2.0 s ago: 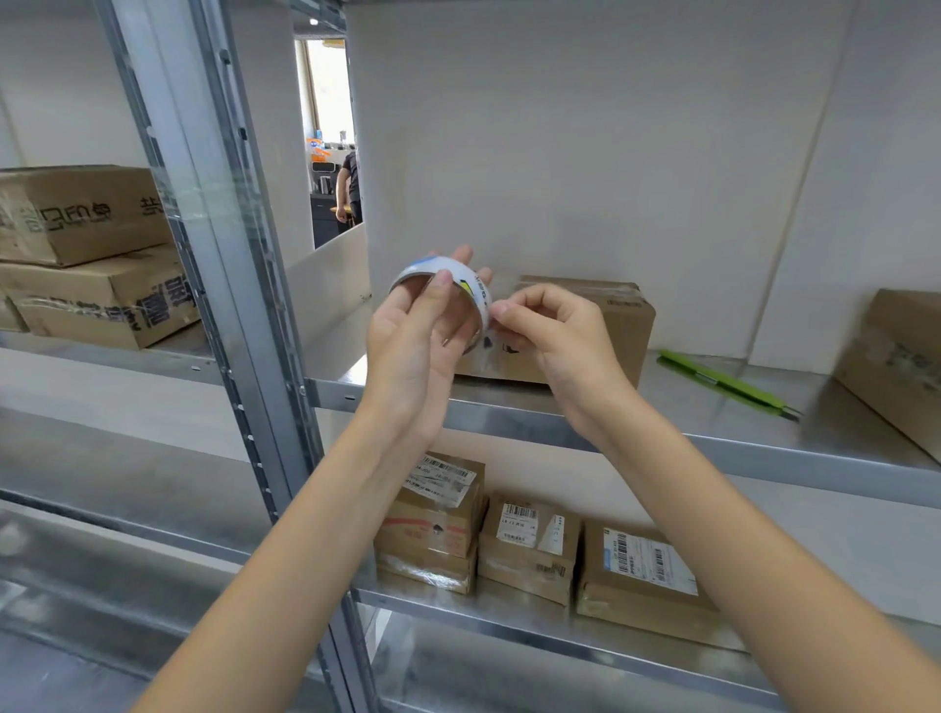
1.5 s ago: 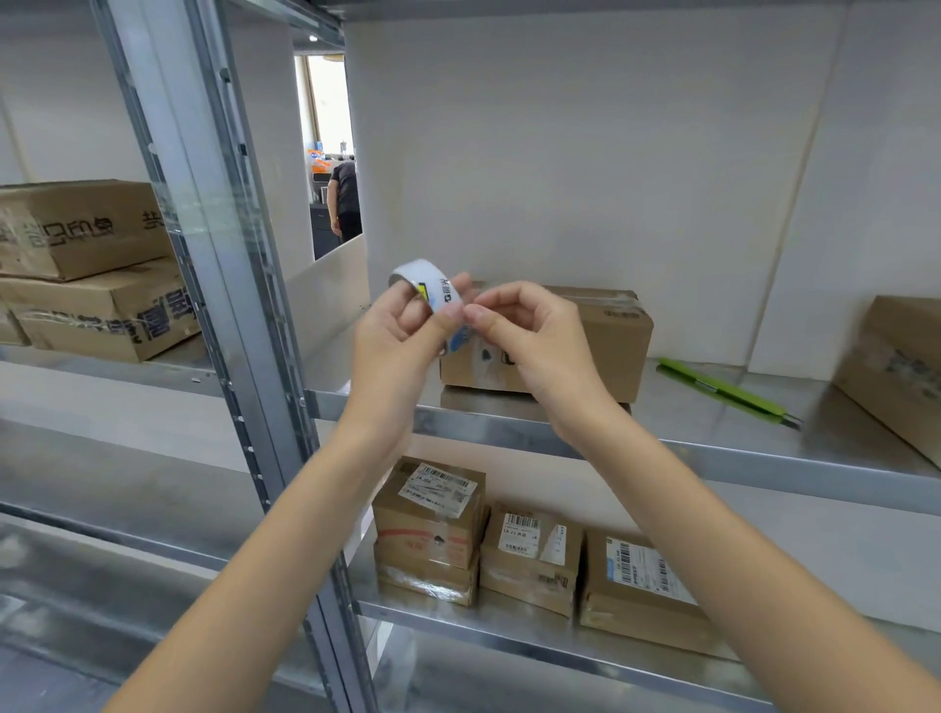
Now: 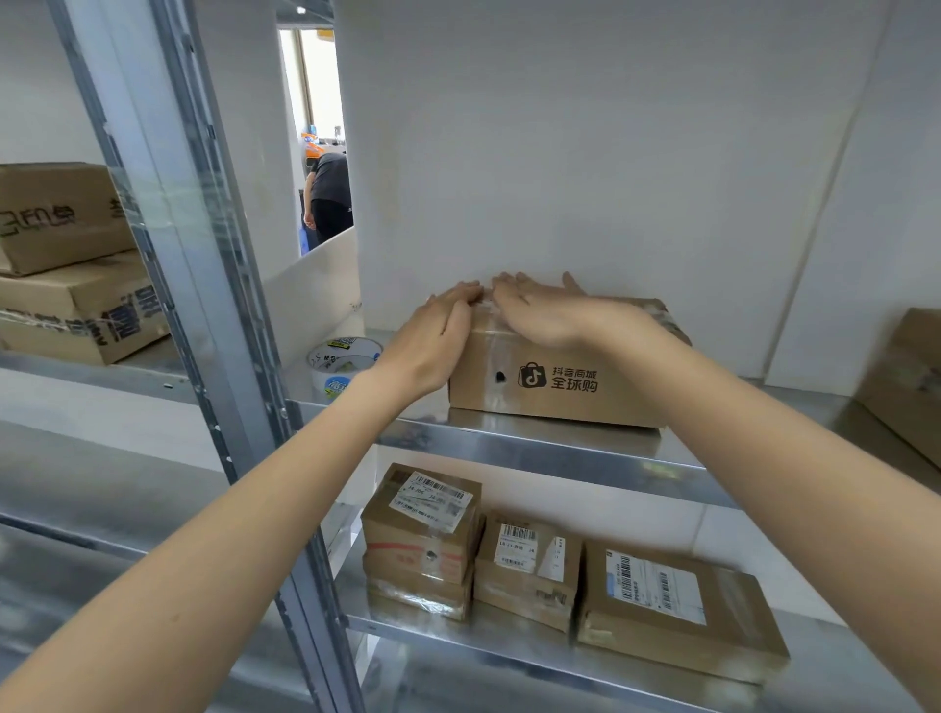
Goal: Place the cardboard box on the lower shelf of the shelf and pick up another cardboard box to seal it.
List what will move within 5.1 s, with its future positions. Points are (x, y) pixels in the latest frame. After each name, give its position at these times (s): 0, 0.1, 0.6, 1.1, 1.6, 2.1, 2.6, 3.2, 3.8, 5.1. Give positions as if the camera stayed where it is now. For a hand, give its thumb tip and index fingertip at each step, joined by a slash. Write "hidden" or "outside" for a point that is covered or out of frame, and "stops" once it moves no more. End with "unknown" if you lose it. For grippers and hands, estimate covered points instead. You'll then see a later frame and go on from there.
cardboard box with black logo and handwritten label: (566, 362) (567, 361) (572, 351) (582, 368) (609, 353) (602, 347) (603, 364) (601, 335) stops
left hand: (459, 304)/(477, 290) (461, 303)/(479, 290) (462, 315)/(482, 282) (503, 381)/(478, 295) (498, 295)/(513, 309) (490, 292)/(522, 329) (494, 288)/(503, 294) (509, 264)/(519, 301) (508, 250)/(512, 300) (503, 266)/(510, 279)
right hand: (500, 287)/(498, 274) (502, 302)/(493, 282) (503, 370)/(494, 306) (551, 377)/(572, 311) (494, 313)/(527, 237) (454, 441)/(511, 344) (543, 382)/(570, 275) (463, 353)/(537, 233) (470, 434)/(517, 325) (476, 302)/(527, 229)

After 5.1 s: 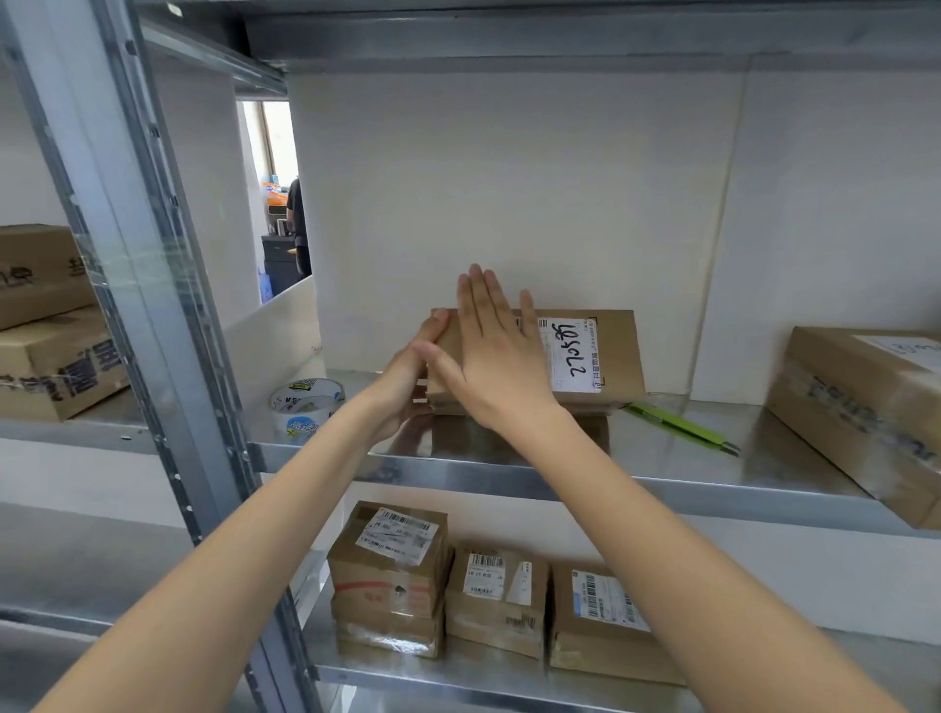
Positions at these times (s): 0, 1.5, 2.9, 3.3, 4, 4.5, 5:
cardboard box with black logo and handwritten label: (535, 362) (607, 494) (674, 583) stops
left hand: (446, 307)/(457, 317) (501, 502)/(490, 477) (615, 571)/(600, 552) (625, 578)/(584, 550) outside/(934, 362) outside outside/(876, 237)
right hand: (422, 339)/(466, 273) (794, 503)/(742, 472) (763, 594)/(738, 593) (835, 580)/(831, 590) outside outside outside

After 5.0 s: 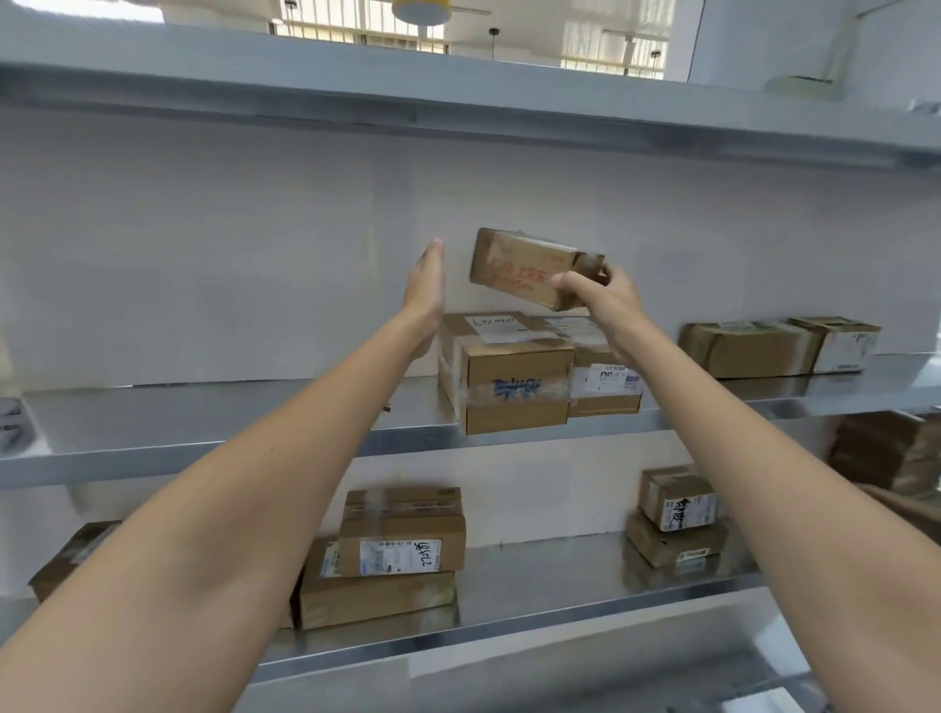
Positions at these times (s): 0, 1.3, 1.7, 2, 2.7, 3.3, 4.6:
small cardboard box with red print: (535, 269) (183, 375) (192, 365) (181, 367) (163, 362) (149, 363) (135, 384)
left hand: (436, 241)/(432, 250) (116, 361)/(123, 347) (137, 393)/(136, 359) (115, 367)/(132, 352) (99, 347)/(111, 377) (106, 355)/(116, 357) (115, 389)/(129, 379)
right hand: (547, 280)/(572, 270) (198, 344)/(231, 334) (218, 378)/(241, 344) (216, 346)/(237, 348) (223, 358)/(239, 355) (209, 360)/(234, 347) (220, 371)/(235, 352)

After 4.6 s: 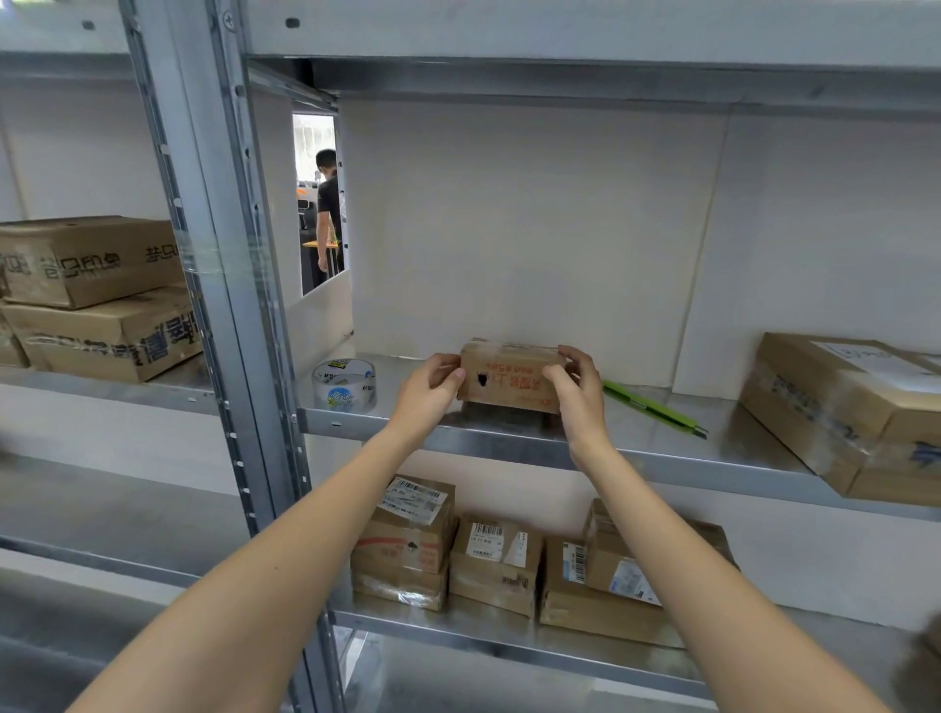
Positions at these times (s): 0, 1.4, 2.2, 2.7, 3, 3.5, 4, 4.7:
roll of clear tape: (344, 385) (353, 365) (466, 283) (490, 319) (483, 368) (490, 371) (485, 381) (481, 404)
left hand: (460, 370)/(466, 362) (363, 365)/(359, 364) (450, 254)/(463, 280) (494, 320)/(499, 360) (502, 323)/(507, 377) (506, 335)/(514, 375) (491, 343)/(499, 388) (486, 370)/(463, 356)
right hand: (548, 367)/(555, 348) (526, 299)/(559, 279) (477, 277)/(474, 258) (502, 280)/(500, 287) (517, 259)/(516, 262) (519, 238)/(516, 232) (512, 277)/(498, 277) (510, 317)/(504, 321)

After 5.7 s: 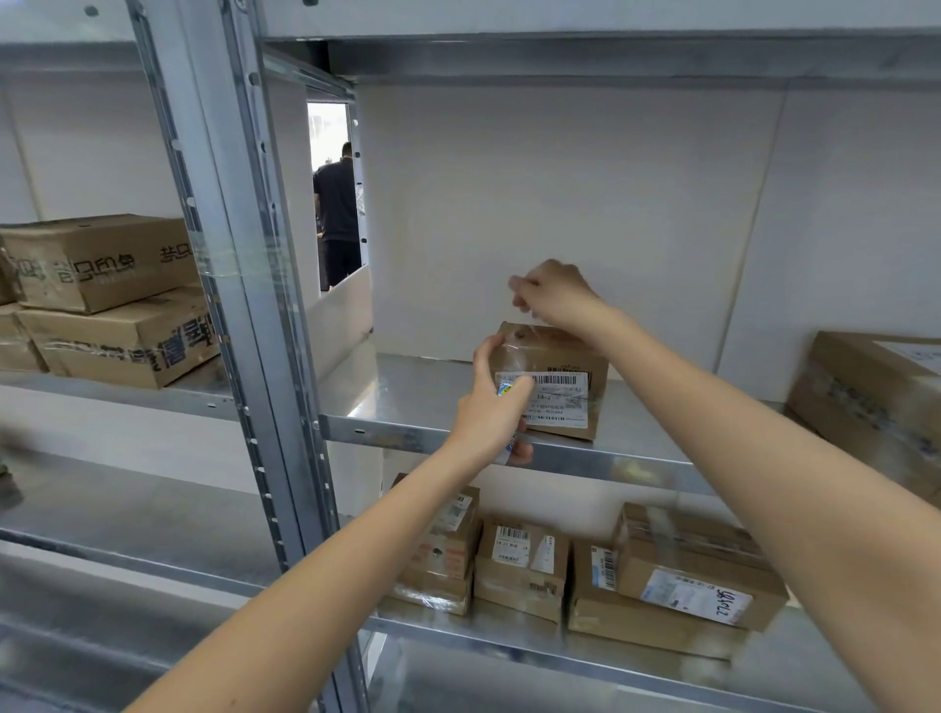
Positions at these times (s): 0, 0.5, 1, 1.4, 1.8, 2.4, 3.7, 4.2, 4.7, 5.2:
roll of clear tape: (509, 416) (494, 420) (484, 428) (487, 423) (506, 326) (510, 336) (459, 388) (457, 388) (459, 388) (468, 326)
small cardboard box with red print: (548, 381) (551, 388) (551, 395) (552, 388) (544, 390) (536, 409) (542, 403) (543, 404) (555, 389) (542, 390)
left hand: (526, 381)/(507, 334) (516, 376)/(503, 334) (515, 376)/(502, 334) (516, 374)/(500, 326) (499, 326)/(494, 334) (480, 325)/(488, 319) (438, 371)/(447, 360) (438, 370)/(446, 359) (439, 371)/(446, 359) (453, 322)/(459, 298)
right hand: (514, 285)/(519, 311) (515, 309)/(515, 330) (520, 355)/(506, 325) (535, 392)/(541, 319) (545, 366)/(552, 380) (500, 383)/(561, 344) (496, 387)/(538, 343) (500, 380)/(515, 343) (499, 393)/(487, 345) (521, 363)/(535, 378)

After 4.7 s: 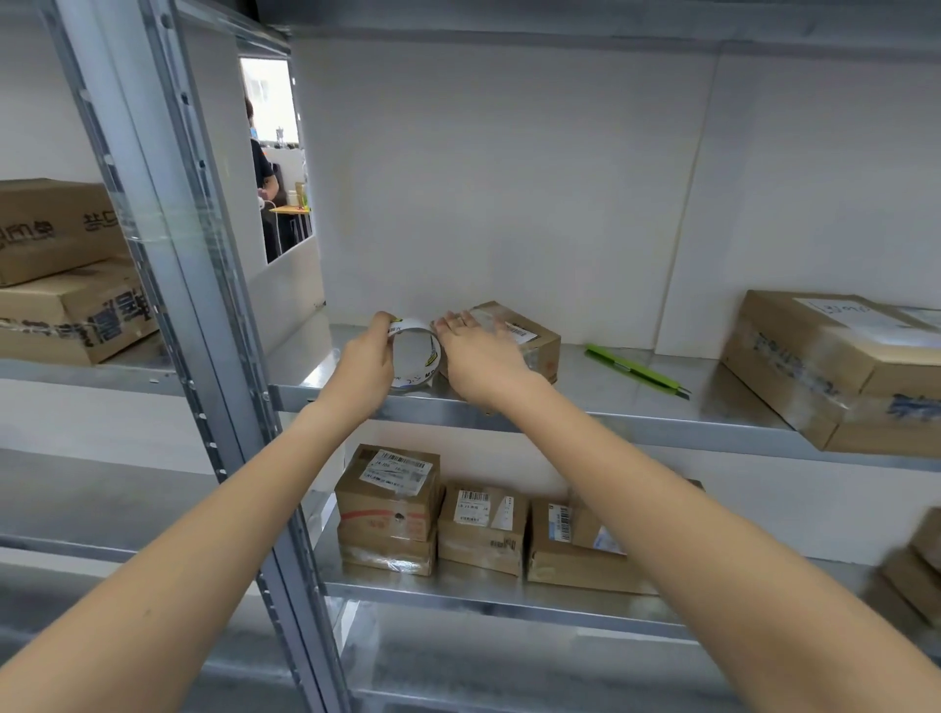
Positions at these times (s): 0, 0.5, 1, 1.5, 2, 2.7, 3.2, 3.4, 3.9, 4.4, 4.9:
roll of clear tape: (410, 353) (415, 289) (469, 258) (436, 266) (412, 321) (418, 331) (472, 284) (478, 295) (423, 312) (394, 371) (395, 371)
small cardboard box with red print: (503, 350) (488, 350) (483, 357) (479, 354) (480, 353) (486, 357) (476, 369) (474, 372) (466, 366) (475, 365) (476, 366)
left hand: (389, 337)/(397, 325) (400, 285)/(405, 261) (461, 243)/(454, 229) (432, 228)/(420, 203) (409, 287)/(414, 274) (400, 302)/(408, 287) (475, 246)/(485, 261) (482, 251)/(495, 276) (437, 269)/(430, 285) (422, 333)/(436, 331) (422, 335)/(433, 330)
right hand: (450, 357)/(437, 310) (467, 324)/(483, 341) (442, 338)/(477, 323) (458, 333)/(490, 316) (460, 332)/(491, 317) (463, 332)/(434, 284) (477, 326)/(515, 341) (440, 356)/(503, 330) (437, 355)/(488, 338) (435, 357)/(485, 343) (437, 366)/(450, 317)

